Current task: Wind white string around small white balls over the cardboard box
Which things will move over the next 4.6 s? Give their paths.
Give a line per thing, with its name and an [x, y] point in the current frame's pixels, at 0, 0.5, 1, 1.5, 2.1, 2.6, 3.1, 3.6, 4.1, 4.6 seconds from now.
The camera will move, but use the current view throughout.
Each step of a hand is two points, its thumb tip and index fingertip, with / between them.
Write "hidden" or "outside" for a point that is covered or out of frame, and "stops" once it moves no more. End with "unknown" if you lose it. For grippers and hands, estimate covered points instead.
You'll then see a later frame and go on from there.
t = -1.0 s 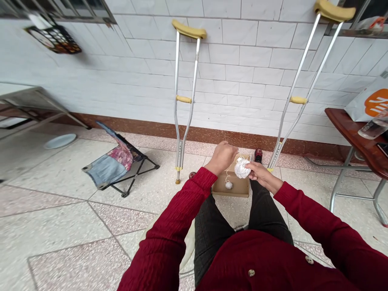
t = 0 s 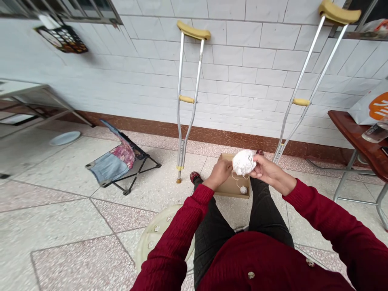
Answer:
large white ball of string: [244, 162] [243, 153] [243, 185] [243, 153] [246, 170] [246, 161] [249, 158] [248, 158] [244, 166] [244, 157]
left hand: [234, 166]/[236, 170] [242, 162]/[240, 170] [234, 160]/[233, 166] [241, 182]/[240, 191] [244, 165]/[242, 170] [243, 179]/[243, 187] [244, 183]/[244, 194] [235, 179]/[234, 190] [240, 170]/[237, 179] [236, 174]/[236, 182]
right hand: [249, 159]/[246, 160] [245, 150]/[245, 153] [246, 181]/[245, 182] [248, 151]/[246, 151] [247, 169]/[247, 165] [251, 161]/[250, 156] [255, 155]/[251, 154] [254, 156]/[250, 156] [244, 165]/[247, 159] [251, 154]/[246, 154]

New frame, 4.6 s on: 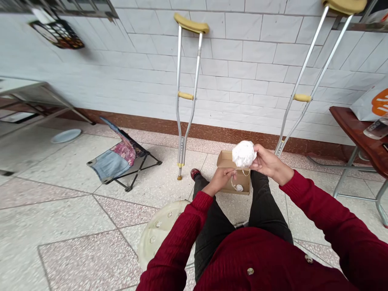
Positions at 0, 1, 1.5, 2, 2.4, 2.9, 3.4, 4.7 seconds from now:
large white ball of string: [244, 154] [241, 166] [242, 168] [242, 160] [243, 188] [241, 161] [243, 187] [245, 140]
left hand: [236, 170]/[236, 179] [240, 172]/[241, 176] [241, 180]/[243, 180] [242, 183]/[243, 189] [236, 170]/[234, 176] [241, 179]/[240, 188] [239, 178]/[238, 182] [238, 172]/[239, 183]
right hand: [250, 150]/[246, 150] [242, 168]/[242, 162] [243, 168]/[242, 164] [246, 160]/[245, 156] [241, 187]/[243, 185] [241, 159]/[242, 159] [247, 190]/[242, 181] [249, 137]/[247, 137]

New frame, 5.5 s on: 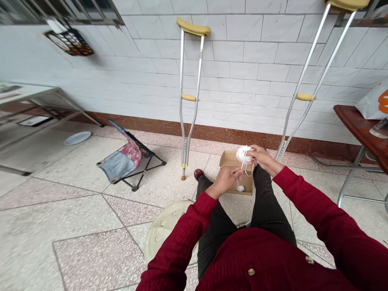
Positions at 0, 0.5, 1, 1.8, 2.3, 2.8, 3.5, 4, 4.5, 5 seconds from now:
large white ball of string: [244, 154] [243, 190] [244, 155] [245, 189] [245, 156] [242, 195] [242, 156] [242, 180] [246, 155] [248, 180]
left hand: [242, 171]/[242, 180] [237, 167]/[236, 172] [237, 164]/[237, 171] [235, 160]/[233, 164] [242, 174]/[241, 183] [233, 166]/[233, 171] [243, 181]/[243, 191] [231, 170]/[232, 176] [244, 170]/[244, 180] [234, 162]/[235, 168]
right hand: [245, 154]/[247, 150] [246, 195]/[242, 183] [244, 157]/[247, 149] [245, 188]/[244, 183] [246, 155]/[246, 149] [246, 198]/[237, 187] [245, 156]/[245, 152] [245, 184]/[240, 171] [246, 153]/[250, 151] [249, 179]/[246, 173]

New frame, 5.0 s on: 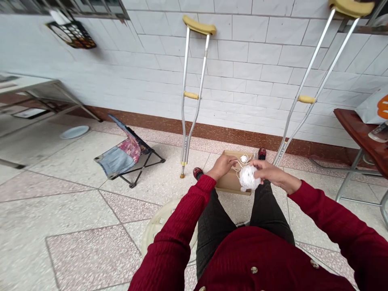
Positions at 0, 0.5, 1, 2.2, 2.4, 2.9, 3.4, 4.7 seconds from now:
large white ball of string: [249, 178] [245, 154] [248, 155] [247, 125] [250, 129] [248, 136] [243, 139] [246, 134]
left hand: [236, 160]/[236, 166] [245, 162]/[245, 171] [240, 170]/[240, 181] [245, 139]/[248, 150] [244, 149]/[247, 157] [236, 164]/[236, 173] [241, 148]/[241, 155] [244, 146]/[245, 144]
right hand: [251, 177]/[248, 171] [245, 157]/[247, 147] [246, 158]/[247, 150] [248, 130]/[245, 116] [249, 135]/[250, 125] [247, 141]/[247, 128] [244, 145]/[244, 134] [246, 139]/[248, 130]

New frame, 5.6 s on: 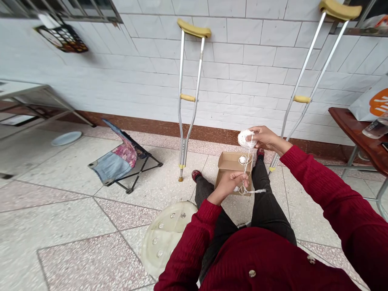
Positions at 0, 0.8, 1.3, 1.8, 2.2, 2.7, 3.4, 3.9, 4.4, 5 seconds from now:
large white ball of string: [246, 139] [248, 155] [253, 173] [251, 155] [252, 149] [249, 151] [250, 163] [252, 150] [250, 157] [250, 147]
left hand: [247, 173]/[248, 183] [240, 184]/[241, 195] [245, 166]/[239, 172] [248, 175]/[252, 182] [245, 184]/[247, 193] [243, 174]/[243, 184] [251, 169]/[247, 176] [246, 168]/[245, 178] [242, 174]/[238, 184] [237, 177]/[233, 185]
right hand: [245, 141]/[244, 135] [252, 155]/[246, 150] [250, 175]/[250, 166] [248, 157]/[251, 148] [251, 150]/[252, 142] [251, 152]/[246, 147] [249, 165]/[250, 157] [254, 150]/[252, 146] [255, 156]/[251, 153] [254, 141]/[252, 141]

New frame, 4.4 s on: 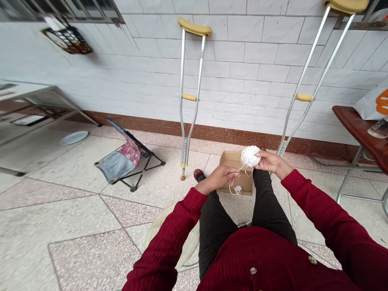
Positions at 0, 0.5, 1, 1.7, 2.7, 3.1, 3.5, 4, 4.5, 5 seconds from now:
large white ball of string: [250, 157] [250, 147] [301, 101] [244, 142] [248, 167] [252, 175] [251, 150] [248, 176] [249, 152] [252, 156]
left hand: [241, 175]/[238, 185] [237, 177]/[233, 185] [223, 142]/[223, 144] [241, 149]/[242, 146] [242, 176]/[243, 183] unknown
right hand: [255, 156]/[251, 153] [254, 141]/[251, 141] [321, 89]/[310, 86] [242, 139]/[246, 138] [248, 164]/[249, 164] [250, 172]/[253, 174] [254, 144]/[251, 146] [244, 174]/[249, 171] [251, 149]/[250, 147] [257, 148]/[252, 149]

